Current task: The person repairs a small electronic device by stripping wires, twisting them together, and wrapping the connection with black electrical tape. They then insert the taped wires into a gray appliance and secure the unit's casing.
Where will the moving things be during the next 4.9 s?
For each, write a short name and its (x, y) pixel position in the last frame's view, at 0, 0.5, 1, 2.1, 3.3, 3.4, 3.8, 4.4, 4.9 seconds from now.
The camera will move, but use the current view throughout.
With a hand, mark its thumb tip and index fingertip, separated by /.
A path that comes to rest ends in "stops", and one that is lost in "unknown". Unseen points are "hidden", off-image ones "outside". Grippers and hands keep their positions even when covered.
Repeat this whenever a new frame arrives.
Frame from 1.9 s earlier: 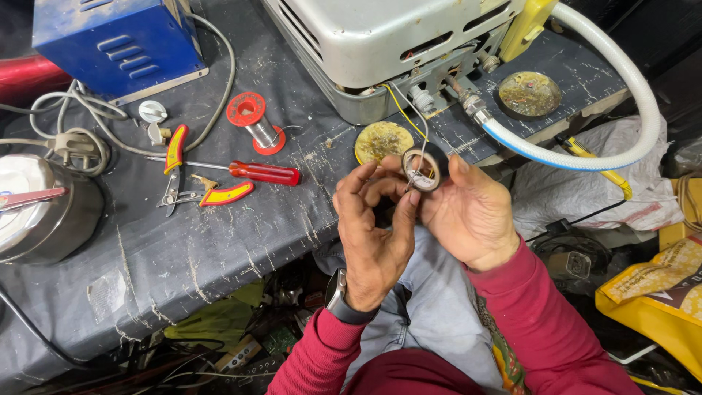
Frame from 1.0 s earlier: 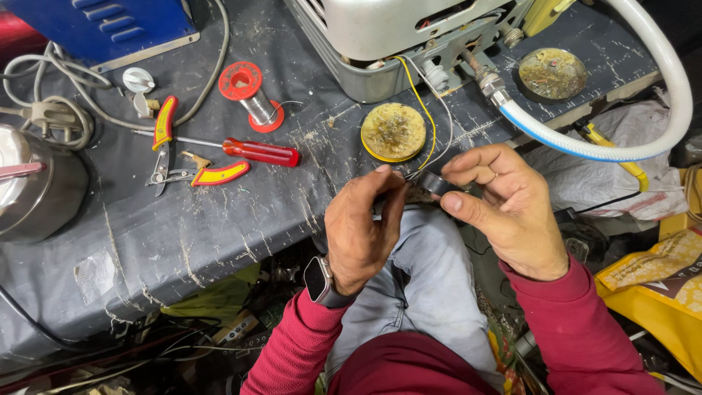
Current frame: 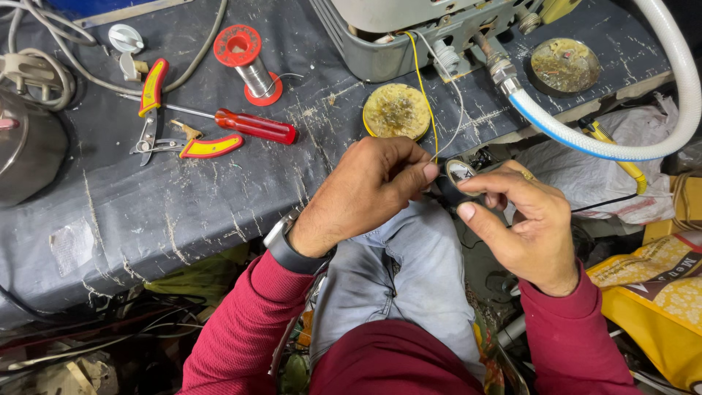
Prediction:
roll of black electrical tape: (456, 182) (450, 189) (458, 189) (460, 190) hidden hidden hidden (431, 186) (446, 184)
left hand: (435, 170)/(425, 177) (438, 184)/(428, 182) (434, 183)/(430, 146) (434, 182)/(425, 143) (395, 193)/(370, 136) (400, 196)/(381, 152) (415, 189)/(406, 180) (406, 187)/(396, 168) (405, 190)/(406, 181)
right hand: (460, 211)/(464, 185) (446, 203)/(457, 180) (441, 184)/(444, 173) (433, 179)/(443, 177) (424, 183)/(428, 178) (424, 182)/(428, 177) (427, 186)/(430, 181) (427, 184)/(424, 173) (419, 185)/(419, 169)

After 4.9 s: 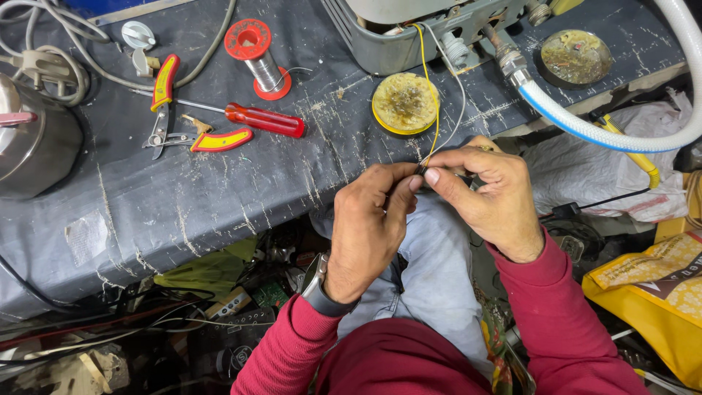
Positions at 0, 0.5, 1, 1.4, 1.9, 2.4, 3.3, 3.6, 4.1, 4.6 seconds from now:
roll of black electrical tape: (456, 176) (455, 175) (466, 180) (462, 181) (422, 161) (388, 148) (345, 158) (411, 207) (421, 194) (427, 190)
joined yellow and white wires: (449, 97) (450, 94) (453, 94) (450, 94) (451, 94) (443, 98) (431, 76) (431, 101) (434, 100) (448, 95)
left hand: (416, 180)/(416, 171) (414, 178)/(406, 172) (412, 181)/(408, 151) (415, 184)/(413, 160) (424, 188)/(417, 164) (408, 191)/(399, 177) (381, 189)/(375, 186) (383, 191)/(380, 180) (404, 193)/(395, 179) (415, 168)/(416, 159)
right hand: (429, 175)/(429, 160) (433, 173)/(432, 161) (430, 178)/(430, 163) (429, 179)/(428, 163) (423, 168)/(430, 151) (412, 162)/(412, 139) (368, 177)/(358, 130) (447, 220)/(437, 180) (416, 205)/(431, 188) (431, 206)/(449, 168)

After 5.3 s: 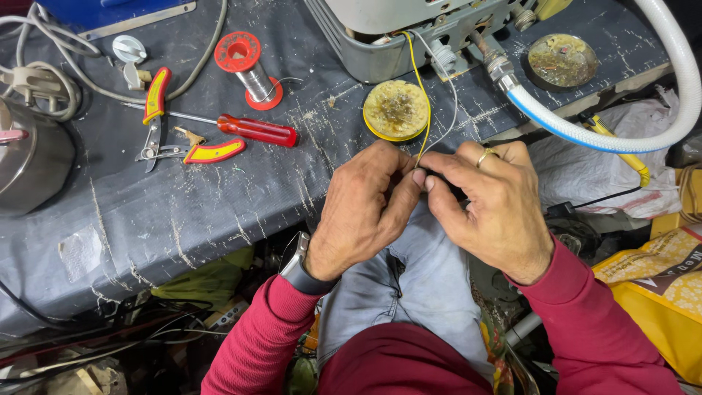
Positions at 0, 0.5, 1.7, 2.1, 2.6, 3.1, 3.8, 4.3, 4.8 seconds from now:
roll of black electrical tape: hidden hidden hidden (445, 166) (445, 172) (428, 160) (405, 143) (377, 146) (383, 165)
joined yellow and white wires: (441, 99) (439, 97) (446, 98) (448, 93) (445, 96) (440, 96) (447, 95) (445, 94) (455, 94)
left hand: (418, 175)/(403, 175) (413, 176)/(400, 175) (406, 167)/(397, 166) (394, 177)/(396, 149) (396, 183)/(399, 164) (389, 177)/(406, 165) (403, 180)/(369, 119) (401, 174)/(361, 113) (408, 184)/(374, 126)
right hand: (428, 183)/(424, 163) (422, 180)/(426, 175) (427, 178)/(433, 175) (409, 167)/(414, 162) (411, 174)/(414, 169) (416, 169)/(405, 160) (421, 163)/(420, 132) (410, 153)/(429, 129) (401, 192)/(415, 167)

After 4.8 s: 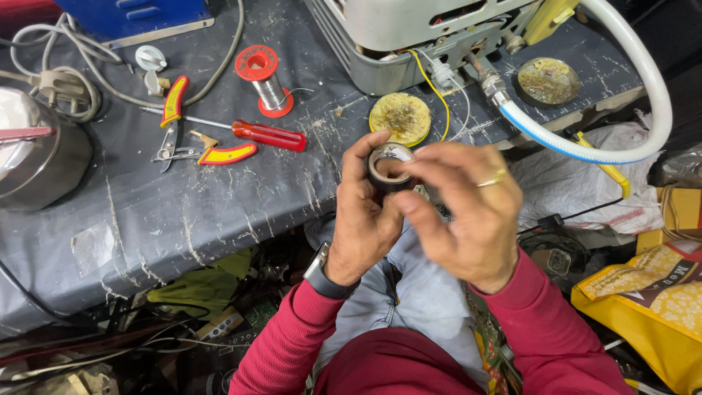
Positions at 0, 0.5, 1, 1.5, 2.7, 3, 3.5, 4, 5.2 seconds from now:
roll of black electrical tape: (391, 167) (425, 196) (442, 202) hidden hidden hidden hidden hidden hidden
left hand: (412, 186)/(382, 133) (410, 178)/(413, 158) (435, 178)/(431, 189) (427, 167)/(426, 167) (422, 166)/(428, 164) (418, 171)/(422, 153) (415, 184)/(402, 154) (406, 182)/(389, 173) (399, 169)/(390, 145)
right hand: (408, 189)/(421, 166) (409, 239)/(436, 187) (447, 219)/(454, 219) (437, 182)/(435, 176) (432, 179)/(439, 191) (430, 179)/(435, 190) (432, 174)/(432, 184) (425, 179)/(424, 187) (426, 165)/(416, 158)

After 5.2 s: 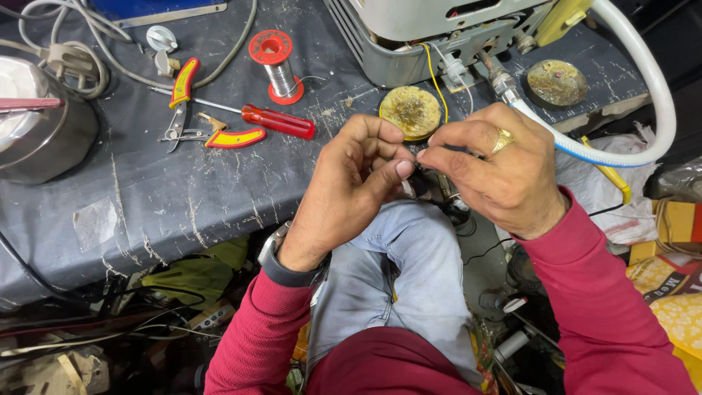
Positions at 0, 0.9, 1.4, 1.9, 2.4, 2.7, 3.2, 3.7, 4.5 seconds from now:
roll of black electrical tape: hidden hidden (405, 151) (405, 125) (403, 124) (402, 109) (466, 204) (472, 192) hidden
joined yellow and white wires: (455, 97) (438, 85) (443, 87) (444, 86) (433, 60) (431, 69) (466, 107) (468, 105) (472, 95)
left hand: (408, 163)/(399, 139) (403, 159)/(396, 149) (407, 158)/(399, 167) (404, 169)/(401, 143) (407, 167)/(389, 139) (405, 167)/(382, 132) (423, 180)/(422, 158) (447, 167)/(456, 174) (445, 164)/(437, 162)
right hand: (435, 159)/(426, 151) (417, 151)/(433, 147) (427, 157)/(431, 153) (424, 158)/(422, 156) (414, 116)/(424, 83) (409, 133)/(416, 66) (481, 241)/(476, 217) (491, 206)/(494, 217) (462, 176)/(452, 171)

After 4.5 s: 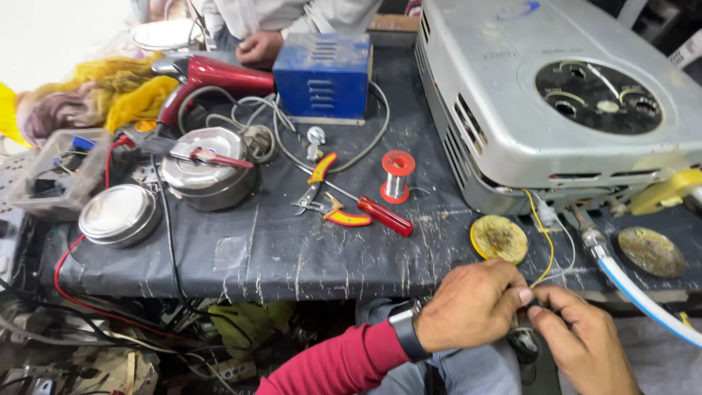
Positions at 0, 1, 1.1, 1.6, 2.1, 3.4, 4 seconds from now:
joined yellow and white wires: (559, 241) (557, 232) (557, 229) (554, 230) (558, 222) (558, 238) (549, 247)
left hand: (527, 294)/(518, 290) (529, 284)/(510, 285) (531, 285)/(510, 286) (526, 282)/(514, 283) (522, 267)/(506, 267) (501, 277)/(511, 273) (507, 287)/(506, 288)
right hand: (537, 309)/(527, 301) (524, 286)/(516, 269) (524, 284)/(514, 270) (513, 281)/(511, 286) (522, 276)/(521, 277) (518, 281)/(509, 294) (508, 290)/(507, 306)

